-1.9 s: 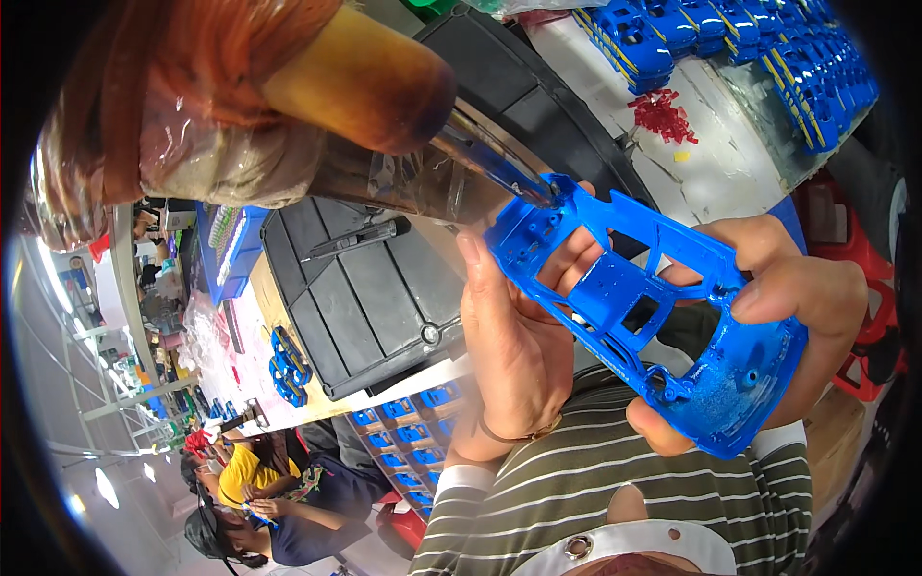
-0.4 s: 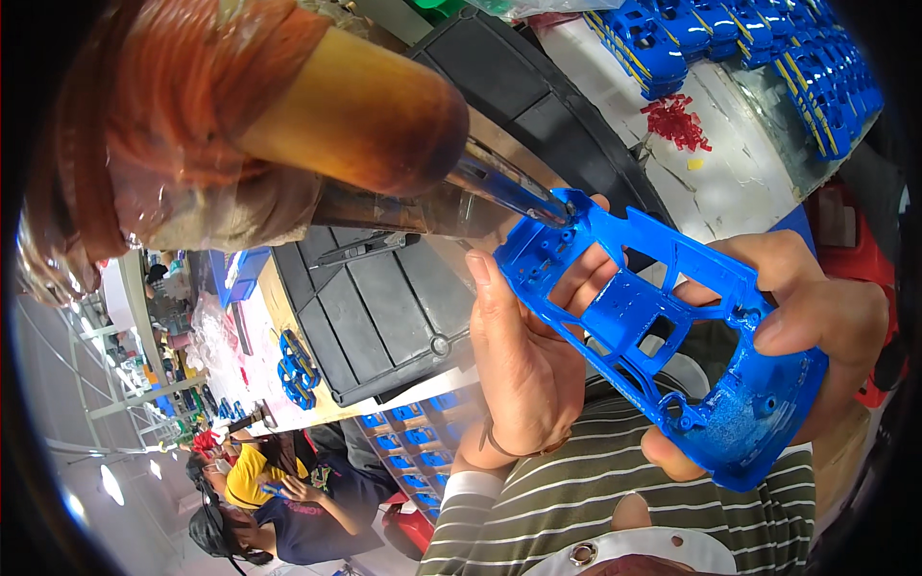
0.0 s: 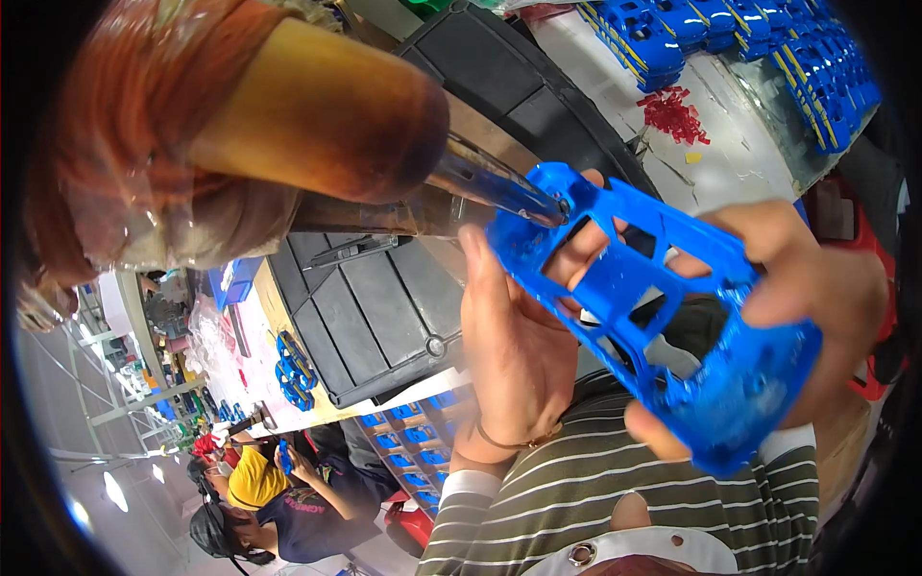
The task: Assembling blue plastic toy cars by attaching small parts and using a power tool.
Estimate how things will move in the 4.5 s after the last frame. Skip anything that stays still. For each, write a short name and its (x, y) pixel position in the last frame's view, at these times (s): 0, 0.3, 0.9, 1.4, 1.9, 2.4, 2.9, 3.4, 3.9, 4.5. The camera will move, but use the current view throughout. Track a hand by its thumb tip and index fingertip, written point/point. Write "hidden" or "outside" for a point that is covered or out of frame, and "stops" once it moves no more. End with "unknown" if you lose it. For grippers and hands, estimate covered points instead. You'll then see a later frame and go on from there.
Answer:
blue toy car shell: (651, 314) (646, 303) (675, 360) (310, 405) (292, 391) (291, 400) stops
blue toy car shell: hidden hidden hidden hidden hidden (813, 101) (812, 103) (666, 353) (638, 390) (653, 365)
left hand: (451, 229)/(547, 178) (483, 236)/(561, 186) (510, 300)/(624, 301) (305, 458)/(301, 434) (296, 398)/(284, 396) (282, 449)/(272, 436) (637, 373)/(652, 362) (694, 436)/(691, 274) (688, 412)/(680, 355) (699, 378)/(682, 326)
right hand: (643, 418)/(729, 310) (642, 393)/(711, 306) (660, 459)/(711, 431) (648, 493)/(644, 470) (774, 309)/(794, 278) (821, 123)/(836, 113) (829, 122)/(840, 118) (718, 329)/(705, 308) (702, 109)/(694, 98) (743, 249)/(729, 219)

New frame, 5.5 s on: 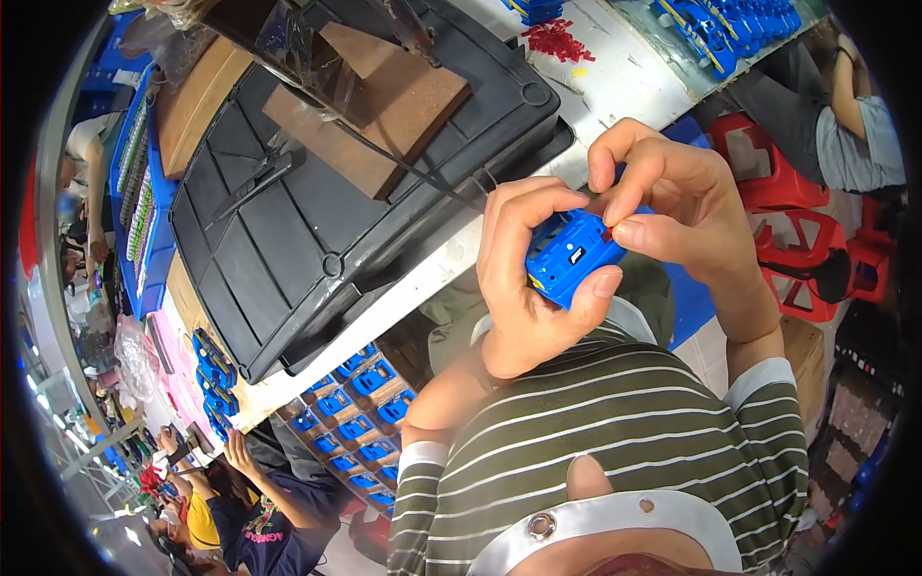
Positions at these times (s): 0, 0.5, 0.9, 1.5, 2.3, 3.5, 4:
blue toy car shell: (573, 256) (581, 266) (582, 262) (559, 256) (539, 241) (532, 131) (536, 146)
left hand: (621, 269)/(570, 199) (633, 274)/(581, 206) (634, 286)/(586, 210) (606, 283)/(571, 217) (418, 209)/(472, 164) (342, 115)/(429, 86) (336, 120)/(426, 92)
right hand: (621, 233)/(614, 217) (617, 237)/(616, 215) (617, 231)/(616, 209) (552, 292)/(569, 174) (554, 297)/(599, 224) (533, 297)/(584, 51) (559, 317)/(592, 61)

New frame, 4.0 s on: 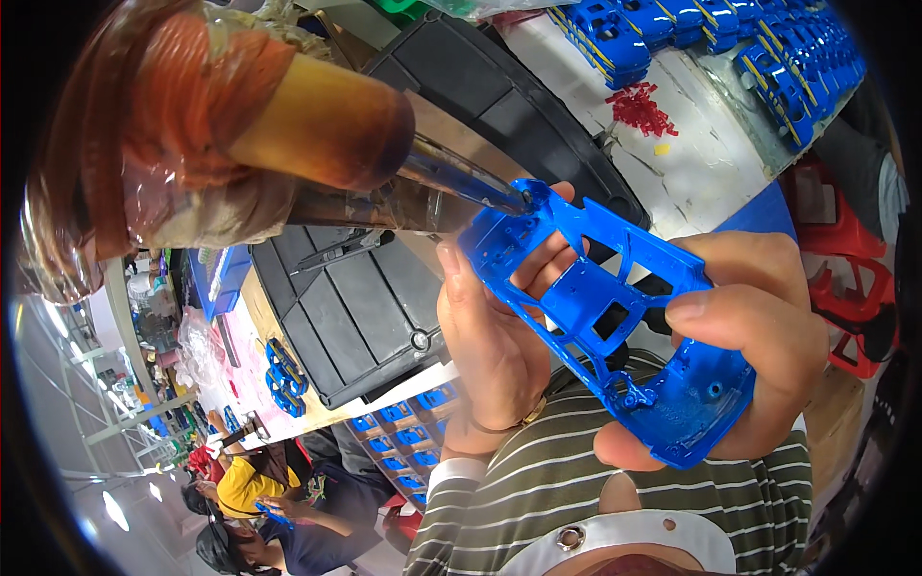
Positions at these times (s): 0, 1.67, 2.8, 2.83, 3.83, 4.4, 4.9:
blue toy car shell: (611, 317) (621, 320) (629, 297) (630, 298) (405, 379) (282, 393) (280, 401)
left hand: (430, 245)/(514, 195) (422, 225)/(517, 186) (482, 227)/(557, 191) (484, 228)/(559, 191) (334, 466)/(339, 411) (270, 398)/(265, 391) (280, 458)/(270, 446)
right hand: (598, 448)/(672, 304) (608, 467)/(695, 297) (622, 411)/(692, 268) (623, 412)/(693, 272) (671, 460)/(676, 379) (778, 174)/(784, 152) (790, 137)/(804, 126)

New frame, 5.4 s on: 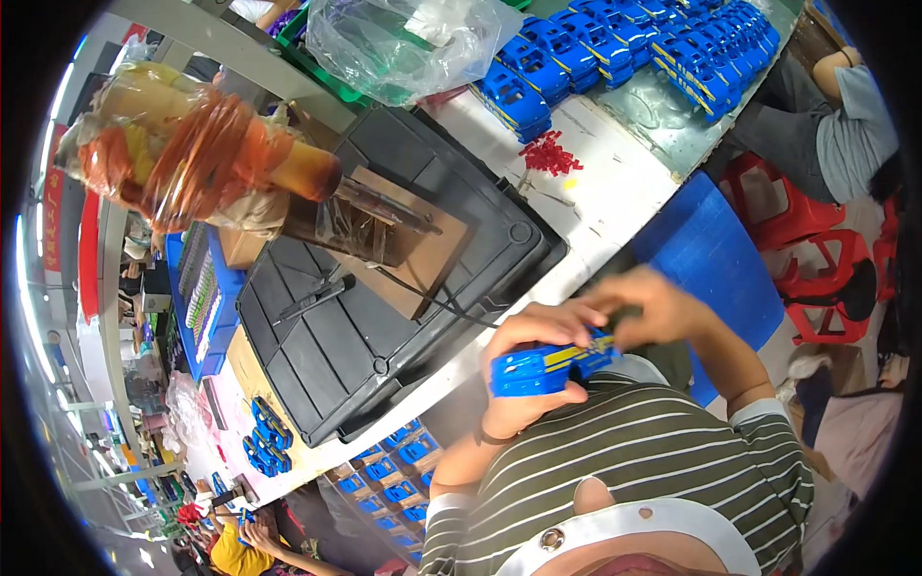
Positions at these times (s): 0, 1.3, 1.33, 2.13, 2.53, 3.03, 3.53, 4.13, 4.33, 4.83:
blue toy car shell: (553, 364) (511, 340) (512, 339) (520, 338) (530, 336) (519, 332) (507, 333) (503, 355) (508, 366) (507, 367)
small red plastic part: hidden (584, 170) (587, 172) (573, 244) (570, 258) (573, 265) (573, 304) (574, 321) (575, 316) (564, 322)
left hand: (590, 403)/(568, 314) (582, 358)/(552, 313) (583, 358)/(553, 314) (595, 353)/(552, 273) (603, 352)/(557, 263) (596, 341)/(551, 281) (577, 328)/(559, 294) (565, 335)/(547, 309) (561, 343)/(558, 324) (561, 329)/(551, 315)
right hand: (604, 322)/(589, 300) (592, 164)/(575, 165) (592, 169)/(575, 168) (578, 237)/(563, 229) (574, 254)/(564, 237) (580, 262)/(568, 253) (586, 308)/(579, 299) (588, 327)/(580, 321) (586, 324)/(583, 313) (573, 330)/(572, 323)

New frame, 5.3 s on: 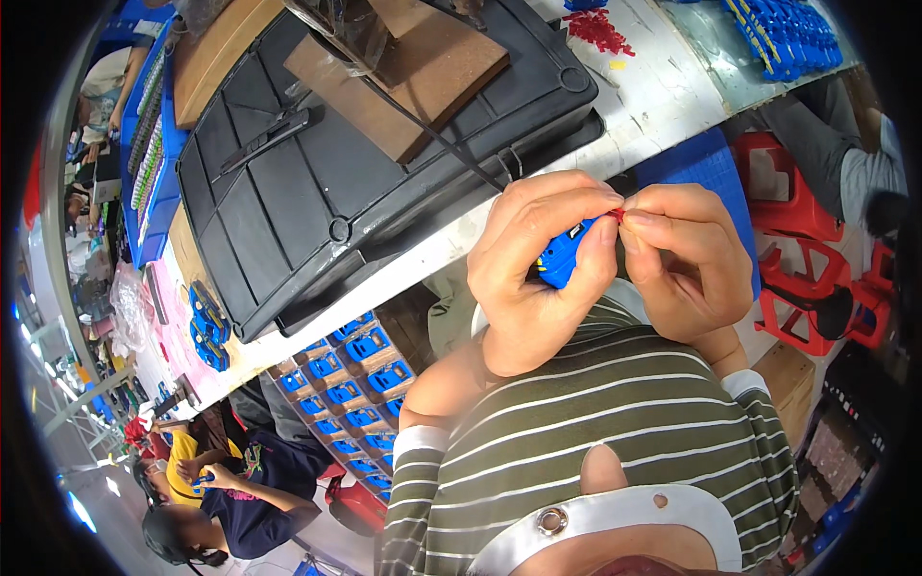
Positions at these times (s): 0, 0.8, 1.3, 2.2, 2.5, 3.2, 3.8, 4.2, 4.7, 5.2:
blue toy car shell: (568, 251) (552, 246) (585, 245) (588, 244) (583, 233) (580, 214) (584, 220) (599, 208) (596, 126) (587, 116)
small red plastic part: (617, 215) (648, 215) (615, 234) hidden hidden hidden (578, 171) hidden hidden hidden
left hand: (592, 225)/(605, 203) (572, 217)/(582, 203) (589, 234)/(587, 193) (597, 242)/(601, 223) (582, 230)/(585, 210) (519, 227)/(576, 191) (538, 217)/(542, 129) (476, 169)/(516, 114) (406, 83)/(506, 63) (381, 77)/(481, 54)
right hand: (619, 228)/(637, 216) (648, 225)/(665, 211) (627, 240)/(631, 226) (632, 242)/(627, 222) (622, 233)/(618, 214) (569, 283)/(622, 194) (568, 256)/(635, 213) (604, 289)/(671, 193) (580, 233)/(695, 63) (587, 244)/(675, 31)

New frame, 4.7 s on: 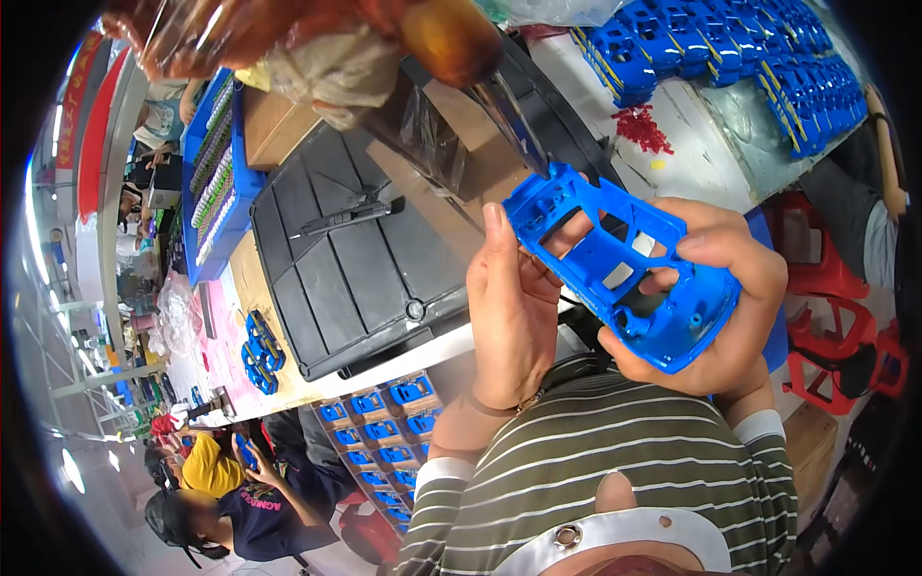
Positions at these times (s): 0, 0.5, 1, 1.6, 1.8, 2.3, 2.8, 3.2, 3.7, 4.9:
left hand: (482, 209)/(560, 190) (463, 204)/(541, 179) (460, 204)/(530, 179) (440, 203)/(525, 173) (451, 188)/(531, 178) (449, 190)/(529, 177) (451, 191)/(530, 178) (448, 207)/(529, 184) (415, 211)/(521, 166) (488, 199)/(568, 179)
right hand: (602, 344)/(694, 243) (606, 351)/(679, 231) (608, 352)/(679, 228) (609, 375)/(687, 244) (617, 373)/(681, 246) (612, 377)/(676, 244) (613, 369)/(676, 243) (619, 380)/(684, 247) (606, 404)/(677, 236) (618, 332)/(681, 207)

